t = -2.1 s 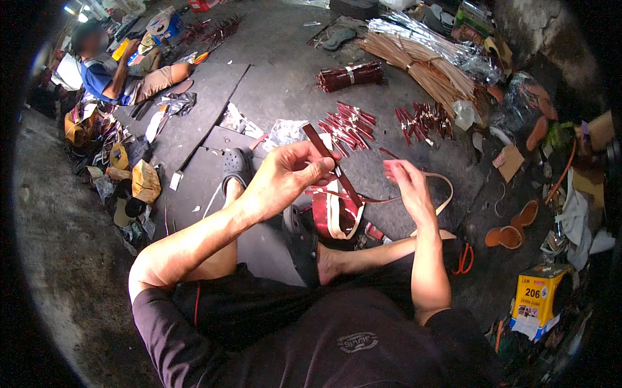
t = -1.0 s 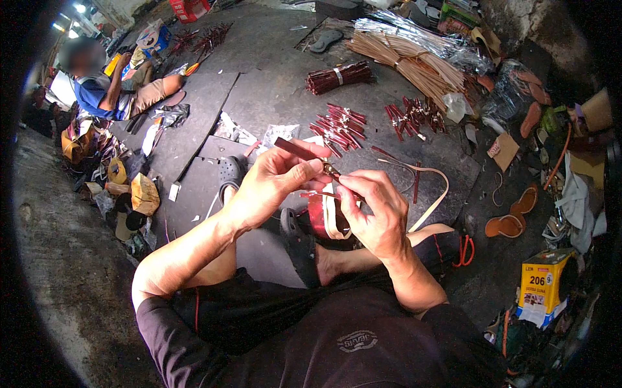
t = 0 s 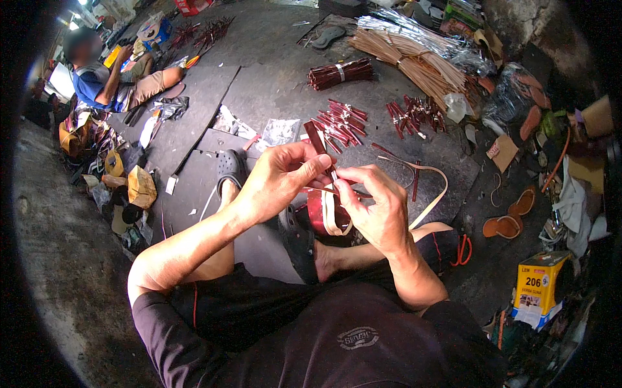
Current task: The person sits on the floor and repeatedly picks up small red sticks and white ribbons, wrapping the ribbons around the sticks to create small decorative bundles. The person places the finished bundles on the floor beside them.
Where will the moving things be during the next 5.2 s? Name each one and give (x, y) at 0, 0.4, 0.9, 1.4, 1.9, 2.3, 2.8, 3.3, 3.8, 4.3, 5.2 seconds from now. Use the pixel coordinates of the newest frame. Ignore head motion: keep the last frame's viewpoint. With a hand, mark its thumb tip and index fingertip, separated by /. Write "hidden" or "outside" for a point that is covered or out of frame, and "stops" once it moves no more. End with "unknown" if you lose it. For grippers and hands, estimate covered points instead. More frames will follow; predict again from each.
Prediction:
dark red strap with metal ornament: (330, 170) (343, 150) (349, 135) (332, 149) (330, 171) (328, 173) (325, 171) (325, 167) (322, 177) (289, 164) (287, 148)
dark red strap with metal ornament: hidden hidden hidden hidden hidden hidden hidden hidden hidden (335, 142) (333, 126)
left hand: (326, 162)/(329, 165) (302, 147)/(299, 140) (327, 168)/(321, 159) (318, 149)/(319, 136) (323, 160)/(324, 159) (326, 171)/(324, 171) (324, 172)/(325, 166) (319, 162)/(320, 163) (322, 179)/(318, 172) (290, 160)/(292, 159) (297, 142)/(302, 140)
right hand: (340, 185)/(344, 171) (369, 168)/(374, 161) (361, 167)/(371, 158) (369, 168)/(363, 161) (339, 184)/(345, 169) (336, 184)/(341, 175) (328, 179)/(333, 175) (343, 165)/(331, 175) (324, 183)/(329, 181) (340, 143)/(342, 141) (352, 154)/(358, 148)

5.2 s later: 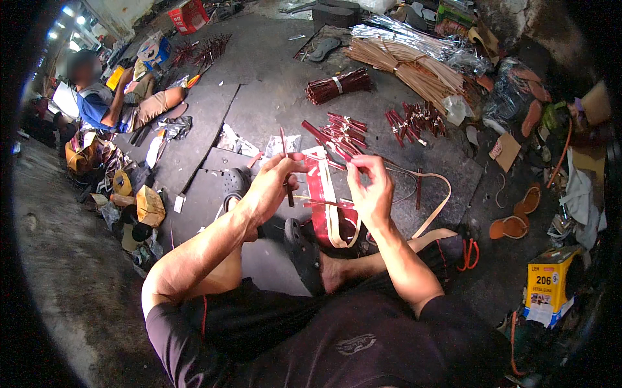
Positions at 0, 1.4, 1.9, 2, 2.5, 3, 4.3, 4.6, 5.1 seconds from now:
dark red strap with metal ornament: (287, 167) (329, 177) (332, 180) (332, 181) (332, 182) (331, 185) (328, 182) (330, 179) (361, 188)
dark red strap with metal ornament: (329, 143) (355, 158) stops
left hand: (295, 161)/(301, 158) (320, 172)/(322, 171) (319, 177)/(324, 171) (320, 176)/(326, 169) (317, 173)/(322, 179) (318, 172)/(324, 179) (319, 178)/(325, 174) (316, 174)/(323, 163) (309, 204)/(313, 200)
right hand: (350, 168)/(356, 163) (337, 195)/(344, 180) (347, 191)/(353, 178) (347, 192)/(353, 180) (345, 194)/(350, 184) (343, 197)/(349, 186) (342, 196)/(344, 182) (349, 195)/(352, 183) (372, 187)/(375, 183)

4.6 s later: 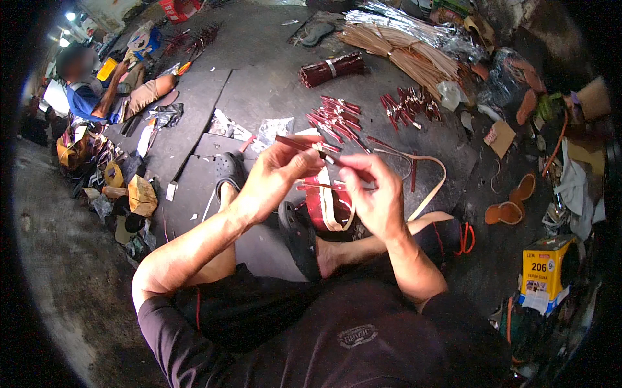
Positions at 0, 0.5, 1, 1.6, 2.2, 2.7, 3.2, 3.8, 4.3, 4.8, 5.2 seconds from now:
dark red strap with metal ornament: (326, 157) (356, 171) (354, 162) hidden hidden hidden hidden hidden hidden hidden hidden
dark red strap with metal ornament: (352, 138) (352, 138) (350, 140) (322, 152) (225, 201) (271, 159) (308, 147) (303, 152) (325, 151) (323, 151) (328, 157)
left hand: (312, 151)/(319, 141) (304, 184)/(308, 181) (310, 177)/(313, 172) (314, 145)/(319, 154) (291, 135)/(291, 149) (312, 127)/(307, 143) (317, 129)/(315, 143) (320, 134)/(321, 142) (320, 142)/(316, 143) (321, 142)/(319, 146) (322, 149)/(316, 149)
right hand: (346, 173)/(348, 161) (366, 170)/(370, 166) (362, 158)/(365, 156) (336, 171)/(338, 156) (304, 173)/(304, 157) (318, 163)/(324, 146) (325, 162)/(329, 146) (335, 153)/(337, 137) (334, 153)/(333, 150) stops

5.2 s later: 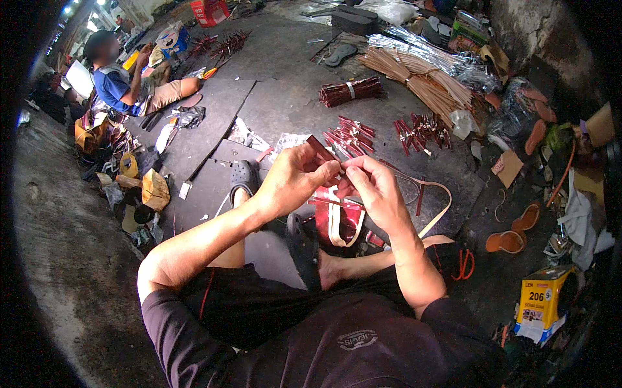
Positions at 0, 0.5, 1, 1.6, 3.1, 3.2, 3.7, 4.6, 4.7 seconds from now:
dark red strap with metal ornament: (339, 171) (335, 170) (339, 171) (369, 187) hidden hidden hidden hidden (375, 184)
left hand: (334, 166)/(330, 166) (333, 169)/(331, 166) (337, 171)/(333, 170) (305, 189)/(302, 176) (324, 153)/(325, 162) (326, 159)/(325, 164) (326, 160)/(321, 159) (326, 160)/(321, 145) (317, 158)/(314, 139)
right hand: (348, 170)/(343, 167) (338, 178)/(345, 171) (342, 177)/(340, 174) (374, 187)/(374, 185) (344, 171)/(346, 163) (341, 173)/(342, 164) (336, 169)/(339, 161) (351, 159)/(351, 155) (376, 159)/(376, 156)

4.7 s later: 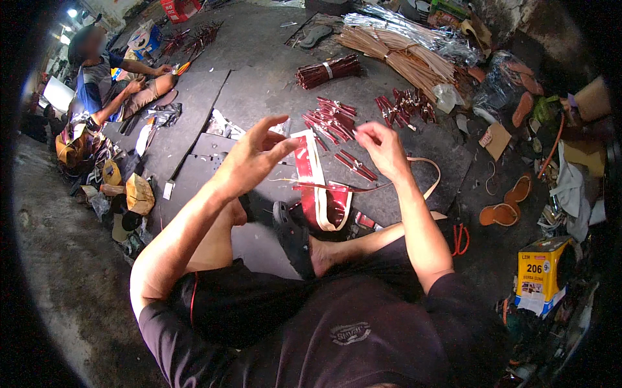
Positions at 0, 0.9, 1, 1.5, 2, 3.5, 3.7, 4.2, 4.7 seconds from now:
dark red strap with metal ornament: hidden (309, 129) (300, 134) (311, 139) (309, 143) (317, 151) (317, 151) (311, 152) (313, 148)
left hand: (294, 142)/(290, 122) (288, 154)/(285, 152) (285, 129)/(291, 134) (295, 131)/(304, 129) (301, 143)/(300, 139) (308, 149)/(311, 145) (309, 151)/(310, 147) (308, 150)/(308, 150) (306, 141)/(311, 148)
right hand: (358, 137)/(358, 135) (324, 143)/(327, 139) (321, 150)/(322, 143) (327, 150)/(329, 134) (318, 153)/(322, 141) (327, 154)/(321, 152) (325, 154)/(324, 157) (318, 154)/(317, 158) (321, 156)/(320, 154)

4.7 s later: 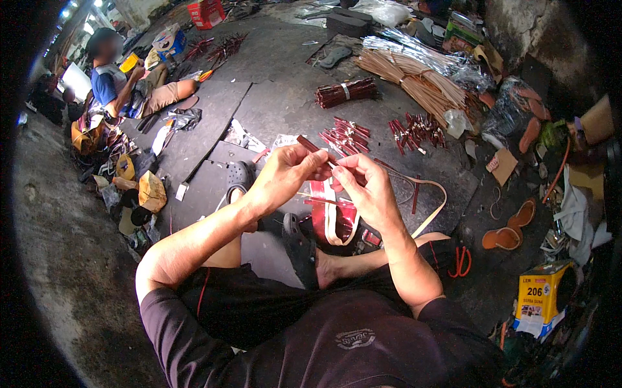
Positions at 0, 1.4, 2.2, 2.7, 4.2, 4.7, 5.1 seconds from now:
dark red strap with metal ornament: hidden (343, 154) (315, 147) (329, 153) hidden hidden hidden
left hand: (325, 156)/(328, 163) (312, 189)/(313, 183) (303, 138)/(310, 142) (318, 145)/(323, 152) (313, 189)/(317, 185) (311, 183)/(309, 179) (318, 118)/(328, 122)
right hand: (337, 171)/(337, 169) (345, 160)/(348, 156) (352, 171)/(348, 170) (338, 166)/(344, 153) (343, 161)/(346, 155) (347, 167)/(348, 169) (366, 166)/(361, 157)

